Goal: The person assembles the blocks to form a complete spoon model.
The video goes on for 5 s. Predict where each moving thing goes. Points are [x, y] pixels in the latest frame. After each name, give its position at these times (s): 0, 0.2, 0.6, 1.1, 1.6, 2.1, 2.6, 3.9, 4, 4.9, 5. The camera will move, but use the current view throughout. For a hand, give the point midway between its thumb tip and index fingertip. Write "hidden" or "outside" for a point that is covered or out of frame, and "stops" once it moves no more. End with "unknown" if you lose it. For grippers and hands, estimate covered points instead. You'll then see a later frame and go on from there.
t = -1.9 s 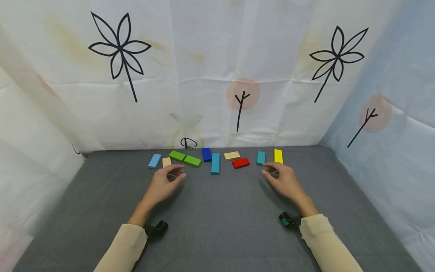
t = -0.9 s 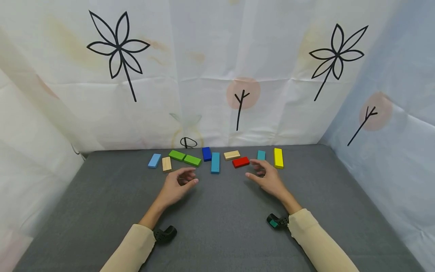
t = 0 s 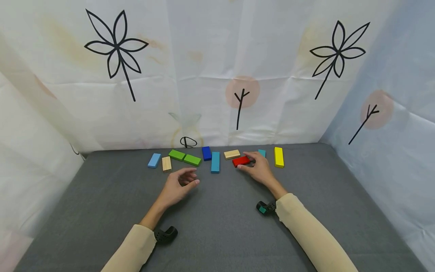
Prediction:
long light blue block: [215, 162] [215, 162] [215, 162] [215, 162] [215, 162] [215, 162] [216, 161] [220, 182] [220, 185] [221, 189] [221, 189]
left hand: [196, 176] [196, 176] [196, 176] [199, 175] [213, 165] [217, 159] [217, 160] [223, 182] [223, 184] [224, 189] [224, 189]

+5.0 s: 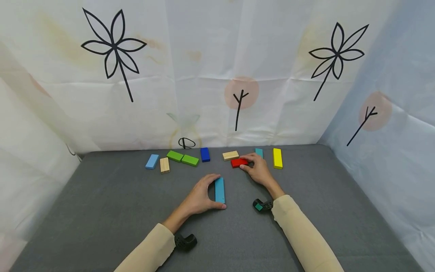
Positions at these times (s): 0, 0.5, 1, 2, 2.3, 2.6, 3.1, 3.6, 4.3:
red block: [239, 162] [239, 163] [240, 163] [240, 159] [238, 157] [233, 161] [224, 171] [221, 172] [219, 173]
right hand: [239, 162] [239, 162] [240, 162] [240, 160] [239, 159] [235, 163] [224, 172] [222, 173] [221, 174]

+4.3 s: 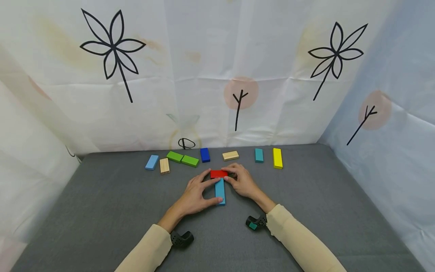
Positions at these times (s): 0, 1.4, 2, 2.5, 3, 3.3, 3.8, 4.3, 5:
short teal block: [259, 155] [259, 155] [259, 155] [259, 155] [257, 157] [257, 157] [256, 158] [254, 159] [243, 159]
right hand: [222, 174] [234, 163] [256, 153] [257, 155] [257, 157] [257, 157] [256, 158] [255, 159] [243, 161]

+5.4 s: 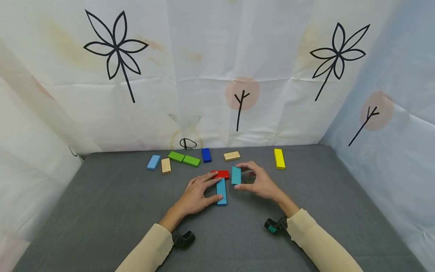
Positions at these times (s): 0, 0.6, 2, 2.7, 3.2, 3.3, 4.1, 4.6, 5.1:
short teal block: [236, 175] [228, 205] [223, 214] stops
right hand: [235, 178] [227, 206] [223, 218] [221, 216] [221, 215] [221, 215] [224, 207] [232, 190] [238, 162]

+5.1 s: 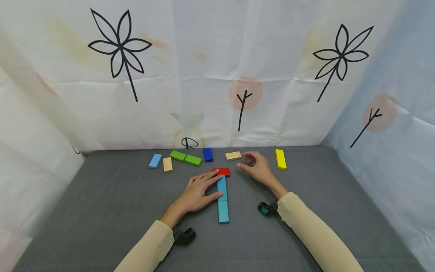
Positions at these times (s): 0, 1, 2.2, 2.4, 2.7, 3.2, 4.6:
plain wooden block: [233, 156] [234, 156] [237, 158] [237, 158] [237, 161] [234, 174] [227, 228]
right hand: [239, 161] [231, 156] [235, 158] [235, 159] [235, 162] [232, 175] [224, 229]

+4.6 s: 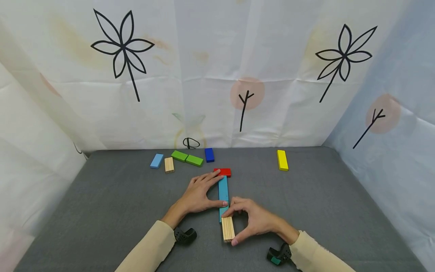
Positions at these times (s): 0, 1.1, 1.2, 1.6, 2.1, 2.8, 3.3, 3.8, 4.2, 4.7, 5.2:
right hand: [225, 229] [222, 235] [222, 235] [221, 235] [221, 237] [221, 237] [225, 226] [246, 187] [275, 163] [286, 163] [284, 163]

